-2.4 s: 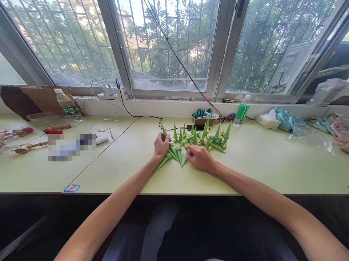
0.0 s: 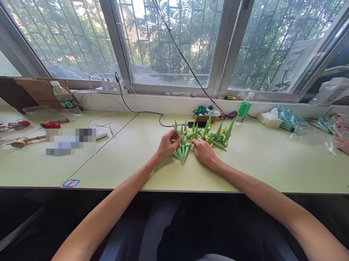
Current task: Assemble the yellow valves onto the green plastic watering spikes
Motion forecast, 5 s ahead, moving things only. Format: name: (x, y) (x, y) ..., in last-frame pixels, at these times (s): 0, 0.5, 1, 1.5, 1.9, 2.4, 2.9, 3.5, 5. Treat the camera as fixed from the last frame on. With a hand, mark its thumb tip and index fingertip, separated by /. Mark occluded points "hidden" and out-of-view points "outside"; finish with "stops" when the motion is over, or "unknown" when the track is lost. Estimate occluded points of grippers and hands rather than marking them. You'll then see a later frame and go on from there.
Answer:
green plastic watering spike: (179, 135) (182, 138) (182, 137) (181, 138) (181, 138) (181, 138) (181, 138) (184, 141) (185, 139)
left hand: (184, 137)/(182, 136) (185, 139)/(184, 139) (186, 139)/(184, 140) (187, 140)/(184, 140) (185, 140)/(183, 139) (184, 139)/(182, 139) (184, 140)/(183, 139) (185, 143)/(185, 144) (188, 147)/(188, 137)
right hand: (195, 147)/(192, 145) (193, 140)/(189, 139) (193, 140)/(188, 139) (192, 142)/(188, 141) (192, 141)/(188, 142) (190, 143)/(186, 141) (188, 144)/(185, 142) stops

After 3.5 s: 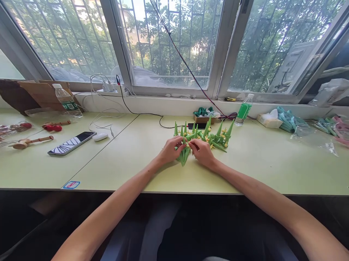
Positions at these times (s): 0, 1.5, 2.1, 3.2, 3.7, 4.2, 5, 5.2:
left hand: (185, 144)/(186, 146) (188, 148)/(188, 139) (187, 150)/(188, 142) (188, 151)/(187, 147) (188, 150)/(189, 143) stops
right hand: (190, 143)/(189, 148) (187, 144)/(188, 148) (186, 147)/(188, 152) (186, 147)/(188, 155) (186, 146)/(189, 154) (184, 149)/(188, 157) (185, 148)/(189, 157) (186, 147)/(189, 156)

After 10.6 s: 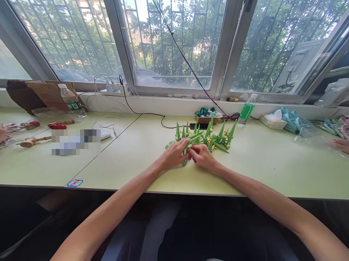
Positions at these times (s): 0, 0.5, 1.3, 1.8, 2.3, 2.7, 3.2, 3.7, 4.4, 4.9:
green plastic watering spike: (190, 142) (190, 143) (190, 142) (190, 141) (189, 141) (186, 141) (180, 138) (183, 135) hidden hidden
small yellow valve: (189, 146) (189, 146) (189, 146) (189, 146) (188, 146) (186, 145) (180, 141) hidden hidden hidden
green plastic watering spike: hidden hidden hidden hidden hidden hidden (187, 155) (187, 155) (190, 147) (194, 150)
left hand: (189, 152)/(192, 142) (190, 152)/(192, 144) (188, 152)/(191, 142) (189, 151)/(192, 143) (188, 149)/(191, 141) (189, 145)/(190, 141) (180, 132)/(185, 138) (183, 134)/(183, 134) (194, 153)/(188, 152) (195, 156)/(194, 153)
right hand: (187, 149)/(191, 159) (188, 147)/(191, 159) (186, 148)/(189, 159) (187, 146)/(191, 159) (187, 146)/(190, 157) (187, 148)/(185, 153) (189, 145)/(189, 153) (190, 145)/(194, 154) (198, 139)/(198, 144) (198, 141)/(197, 145)

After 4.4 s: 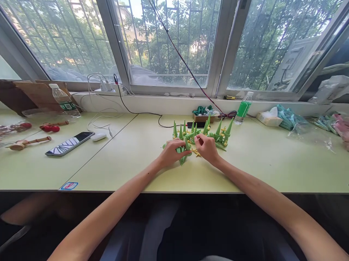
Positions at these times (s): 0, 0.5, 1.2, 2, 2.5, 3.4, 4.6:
small yellow valve: (196, 136) (196, 139) (190, 140) (190, 141) (189, 143) (189, 141) (188, 140)
left hand: (191, 152)/(185, 152) (192, 155)/(191, 153) (191, 153)/(190, 148) (192, 152)/(184, 154) (187, 143)/(184, 151) (184, 143)/(185, 144) (185, 144)/(186, 143)
right hand: (195, 138)/(195, 143) (195, 140)/(194, 144) (194, 145)/(188, 139) (193, 146)/(187, 143) (193, 146)/(188, 146) (192, 143)/(190, 143) (189, 142)/(187, 143)

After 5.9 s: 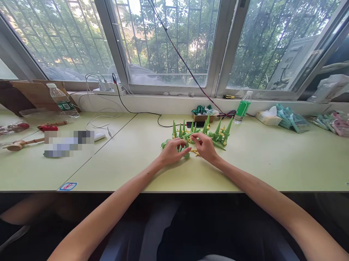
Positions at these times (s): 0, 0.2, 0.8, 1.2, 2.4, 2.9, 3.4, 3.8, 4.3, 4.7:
green plastic watering spike: (187, 149) (186, 147) (180, 138) (180, 138) (182, 138) stops
small yellow valve: (191, 137) (191, 138) (191, 138) (192, 137) (188, 141) stops
left hand: (189, 147)/(186, 150) (188, 150)/(185, 152) (183, 140)/(180, 143) stops
right hand: (192, 137)/(190, 138) (192, 137)/(190, 138) (192, 136)/(190, 138) (194, 136)/(191, 138) (189, 140)/(189, 145) (188, 143)/(187, 144) (188, 143)/(188, 143) (187, 143)/(188, 143) (186, 144)/(188, 145) (186, 144)/(190, 149)

